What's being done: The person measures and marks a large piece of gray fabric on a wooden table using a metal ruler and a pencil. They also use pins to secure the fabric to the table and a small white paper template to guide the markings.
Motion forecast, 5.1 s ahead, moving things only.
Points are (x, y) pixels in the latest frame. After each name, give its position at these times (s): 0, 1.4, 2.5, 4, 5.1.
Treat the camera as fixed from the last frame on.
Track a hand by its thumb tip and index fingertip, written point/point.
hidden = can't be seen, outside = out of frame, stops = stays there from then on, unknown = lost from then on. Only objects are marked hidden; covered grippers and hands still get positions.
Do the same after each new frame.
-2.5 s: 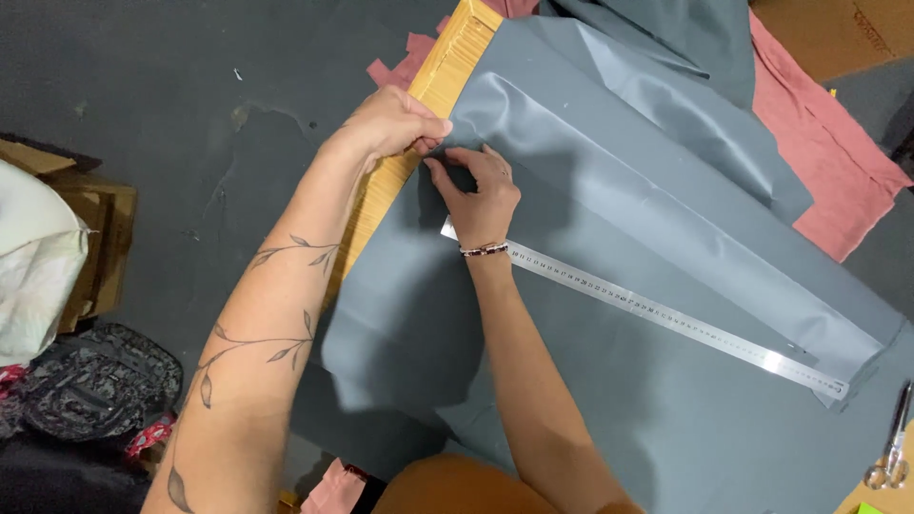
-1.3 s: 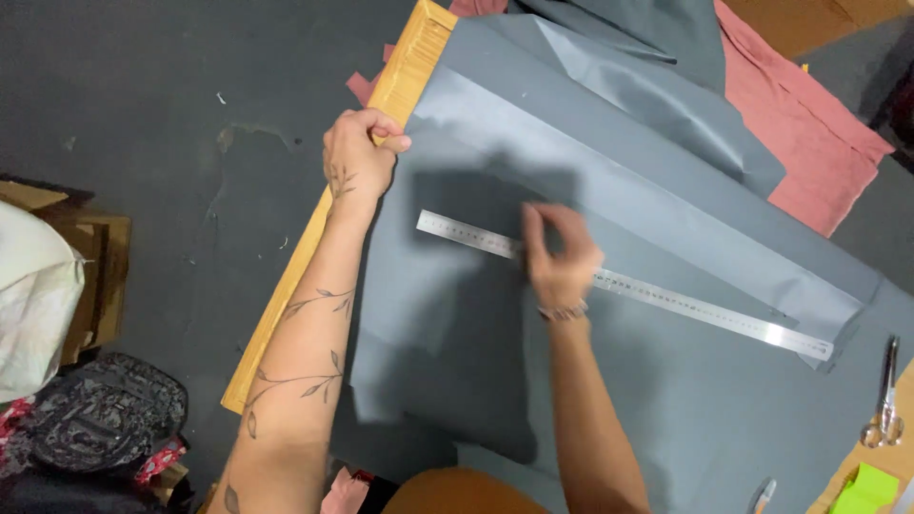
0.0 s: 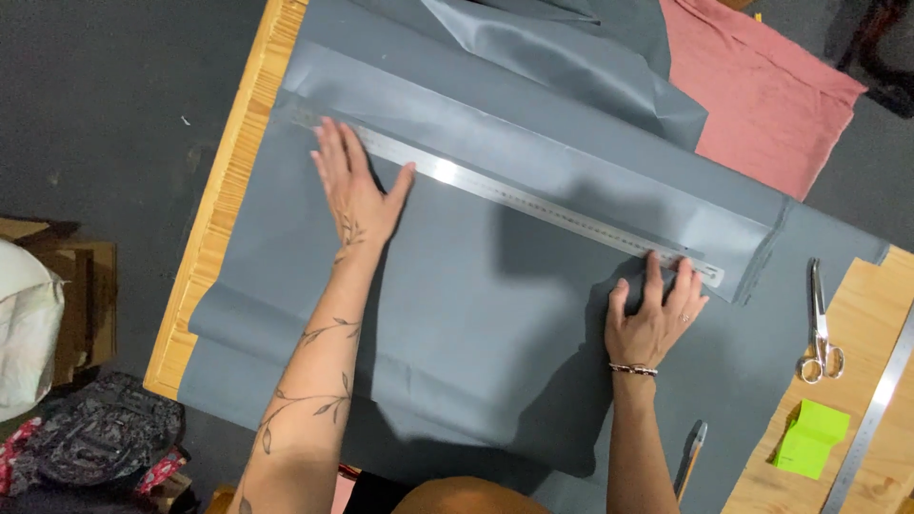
short metal ruler: (507, 196) (491, 183) (507, 194) (503, 192) (498, 185)
left hand: (414, 167)/(344, 123) (393, 145)/(326, 120) (403, 156)/(324, 118) (408, 150)/(325, 117) (442, 170)/(332, 119)
right hand: (623, 283)/(652, 257) (635, 284)/(672, 261) (626, 285)/(656, 263) (628, 284)/(656, 261) (639, 285)/(667, 263)

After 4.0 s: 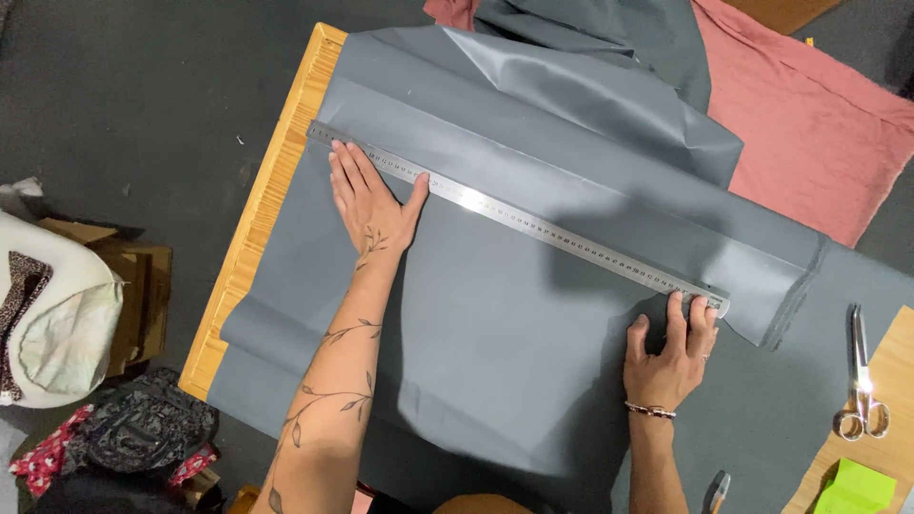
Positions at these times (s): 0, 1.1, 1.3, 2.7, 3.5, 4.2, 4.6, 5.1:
short metal ruler: (517, 218) (513, 212) (516, 214) (509, 215) (494, 207) stops
orange pen with clear cap: (718, 498) (718, 498) (718, 498) (785, 398) (801, 307) (793, 310) (807, 318) (824, 329)
left hand: (427, 176)/(351, 145) (458, 196)/(358, 146) (463, 194)/(359, 146) (470, 202)/(354, 148) (473, 200)/(357, 147) stops
right hand: (644, 316)/(674, 294) (655, 318)/(685, 297) (655, 318)/(686, 297) (748, 382)/(741, 370) (755, 292)/(753, 294) (756, 299)/(751, 297) (764, 300)/(755, 301) (784, 307)/(774, 307)

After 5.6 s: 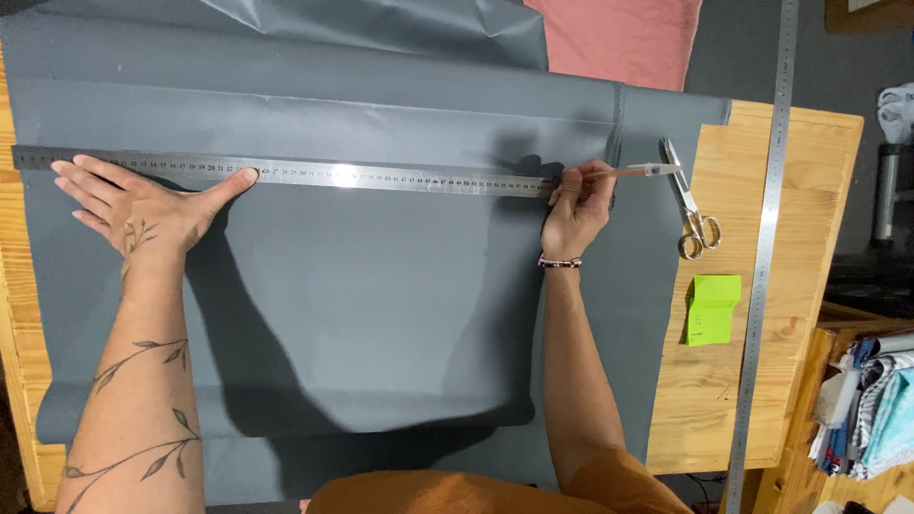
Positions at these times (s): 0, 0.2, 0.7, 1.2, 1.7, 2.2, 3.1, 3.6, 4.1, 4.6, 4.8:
short metal ruler: (296, 173) (294, 174) (298, 171) (297, 173) (336, 168) (342, 168) (404, 242) (412, 243) stops
orange pen with clear cap: (614, 173) (603, 170) (512, 167) (299, 150) (140, 132) (40, 119) (553, 271) (604, 344) (612, 380) (616, 389) (616, 389)
left hand: (256, 173)/(75, 163) (255, 173)/(74, 163) (253, 178)/(61, 162) (249, 185)/(57, 166) (230, 191)/(68, 163) (195, 170)/(73, 160) (307, 264)/(194, 234) (443, 432)/(417, 369) (402, 432)/(375, 375) (515, 484)/(501, 440) (535, 476)/(521, 435)
right hand: (579, 168)/(574, 172) (559, 168)/(558, 170) (489, 163)/(488, 173) (266, 160)/(277, 166) (115, 156)/(113, 152) (30, 141)/(22, 146) (516, 276)/(514, 271) (602, 376)/(600, 365) (621, 384)/(632, 374) (710, 390)/(733, 399) (695, 371)/(707, 378)

